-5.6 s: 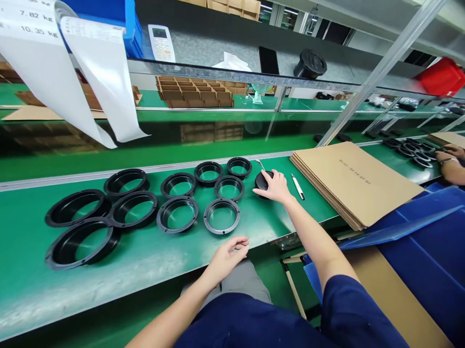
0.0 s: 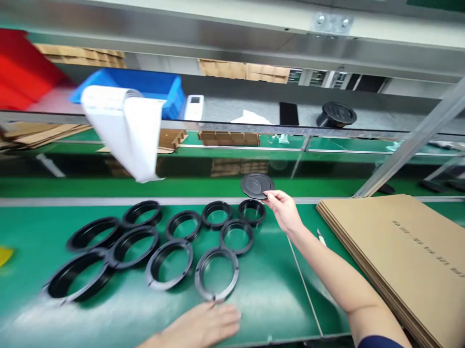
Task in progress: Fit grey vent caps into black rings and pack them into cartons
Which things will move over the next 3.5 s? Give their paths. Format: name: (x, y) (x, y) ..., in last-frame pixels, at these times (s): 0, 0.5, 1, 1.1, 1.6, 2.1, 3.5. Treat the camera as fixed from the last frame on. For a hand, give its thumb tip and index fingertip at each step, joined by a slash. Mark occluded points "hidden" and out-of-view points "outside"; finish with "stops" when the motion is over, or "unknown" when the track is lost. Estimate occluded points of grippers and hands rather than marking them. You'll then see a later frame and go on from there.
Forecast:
grey round vent cap: (257, 186) (163, 304) outside outside outside (208, 281) outside
black plastic ring: (217, 275) (217, 275) (217, 275) (217, 275) (217, 275) (211, 287) outside
left hand: outside/(239, 329) (129, 321)/(187, 267) (146, 310)/(184, 313) (150, 304)/(191, 307) (173, 307)/(206, 309) (171, 322)/(198, 330) outside
right hand: (268, 195)/(267, 194) outside outside/(170, 326) (185, 337)/(176, 320) outside/(166, 330) (202, 307)/(208, 257) outside/(148, 343)

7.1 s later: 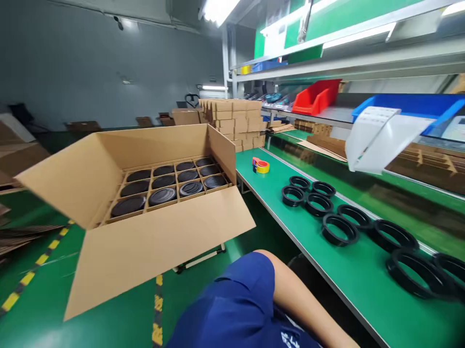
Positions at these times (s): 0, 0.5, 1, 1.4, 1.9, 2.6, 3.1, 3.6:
flat cardboard sheet: hidden hidden (209, 107) (123, 162) (166, 183) (172, 187) (167, 188) (167, 188)
large cardboard carton: (163, 193) (163, 193) (163, 193) (163, 193) (163, 193) (163, 193) (163, 193) (156, 179)

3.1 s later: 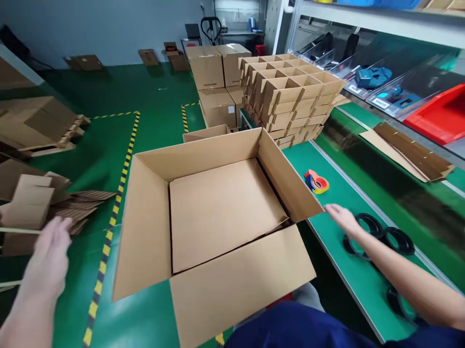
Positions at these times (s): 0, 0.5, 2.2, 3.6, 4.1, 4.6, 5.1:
large cardboard carton: (222, 222) (220, 222) (212, 224) (235, 197) (228, 200) (221, 214) (215, 215)
right hand: (323, 208)/(319, 211) (258, 209)/(257, 194) (232, 228)/(218, 226) (227, 146)/(227, 142) (234, 151)/(237, 148) (242, 176)/(240, 173) (239, 218)/(238, 206)

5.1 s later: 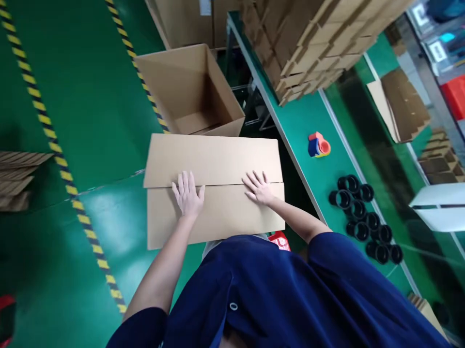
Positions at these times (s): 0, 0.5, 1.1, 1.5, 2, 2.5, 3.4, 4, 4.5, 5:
large cardboard carton: (214, 187) (234, 186) (226, 189) (222, 187) (221, 184) (224, 187) (216, 191) (234, 188) (232, 186) (222, 187)
red and blue tape dispenser: (318, 146) (318, 146) (318, 146) (318, 146) (318, 146) (318, 146) (318, 146) (274, 146) (207, 145) (159, 196)
left hand: (201, 188)/(188, 176) (205, 180)/(192, 171) (147, 203)/(155, 209) (160, 201)/(151, 199) (163, 199)/(154, 198) (169, 200)/(155, 197) (205, 177)/(190, 170) (208, 176)/(192, 169) (210, 179)/(198, 170) (198, 204)/(200, 203)
right hand: (247, 192)/(244, 180) (206, 168)/(197, 156) (151, 192)/(154, 191) (146, 182)/(151, 183) (146, 181)/(155, 184) (144, 177)/(153, 178) (166, 161)/(166, 159) unknown

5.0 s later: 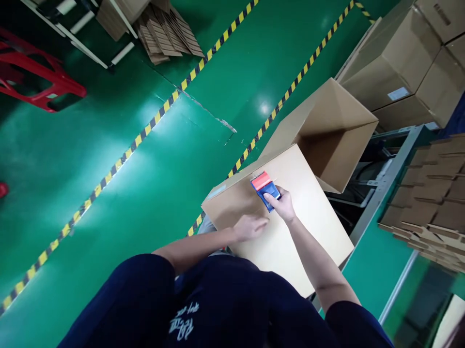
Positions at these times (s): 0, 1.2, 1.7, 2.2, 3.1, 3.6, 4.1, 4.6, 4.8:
red and blue tape dispenser: (266, 190) (271, 197) (271, 197) (270, 197) (322, 283) (324, 285) (320, 286) (300, 300) (319, 316)
right hand: (265, 194)/(269, 195) (267, 197)/(280, 207) (268, 194)/(280, 206) (266, 195)/(276, 204) (324, 285)/(325, 288) (326, 291)/(326, 292) (317, 282)/(317, 282) (307, 301)/(299, 306) (328, 328)/(312, 318)

